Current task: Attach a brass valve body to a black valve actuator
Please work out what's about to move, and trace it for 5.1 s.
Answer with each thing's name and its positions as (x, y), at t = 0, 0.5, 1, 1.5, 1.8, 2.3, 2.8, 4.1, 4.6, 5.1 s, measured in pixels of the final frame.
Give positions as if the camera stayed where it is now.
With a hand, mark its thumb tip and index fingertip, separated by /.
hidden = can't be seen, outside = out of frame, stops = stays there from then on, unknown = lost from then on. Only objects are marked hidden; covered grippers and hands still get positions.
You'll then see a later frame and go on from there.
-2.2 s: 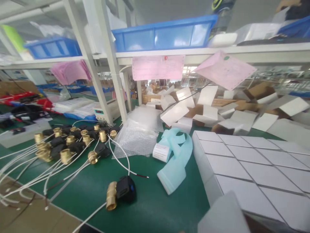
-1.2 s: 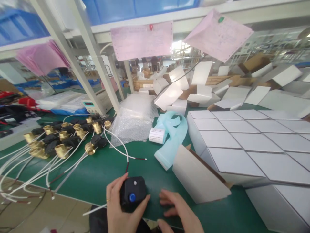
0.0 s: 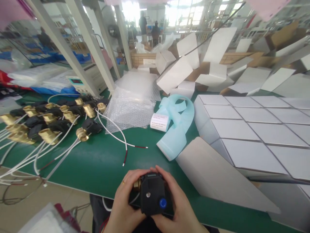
black actuator with brass valve and white cable: (152, 194) (147, 193) (146, 190) (145, 186) (145, 185) (147, 187) (148, 165) (152, 175) (148, 170) (154, 170)
left hand: (150, 196)/(148, 174) (153, 196)/(149, 174) (152, 196)/(147, 175) (150, 196)/(148, 174) (151, 196)/(147, 174) (152, 199)/(147, 180) (149, 187)/(143, 167) (155, 204)/(143, 174) (154, 192)/(142, 173) (151, 185)/(144, 171)
right hand: (152, 205)/(157, 168) (147, 209)/(158, 168) (151, 208)/(154, 169) (151, 205)/(155, 166) (151, 204)/(155, 167) (154, 212)/(153, 174) (148, 207)/(152, 155) (169, 212)/(153, 170) unknown

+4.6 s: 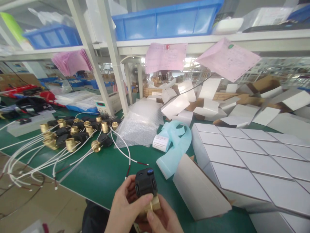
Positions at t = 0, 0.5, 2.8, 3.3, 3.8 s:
black actuator with brass valve and white cable: (147, 191) (152, 193) (143, 194) (156, 188) (155, 195)
left hand: (151, 193)/(143, 180) (149, 191)/(145, 181) (130, 181)/(146, 172) (132, 180)/(145, 172) (137, 180)/(145, 177)

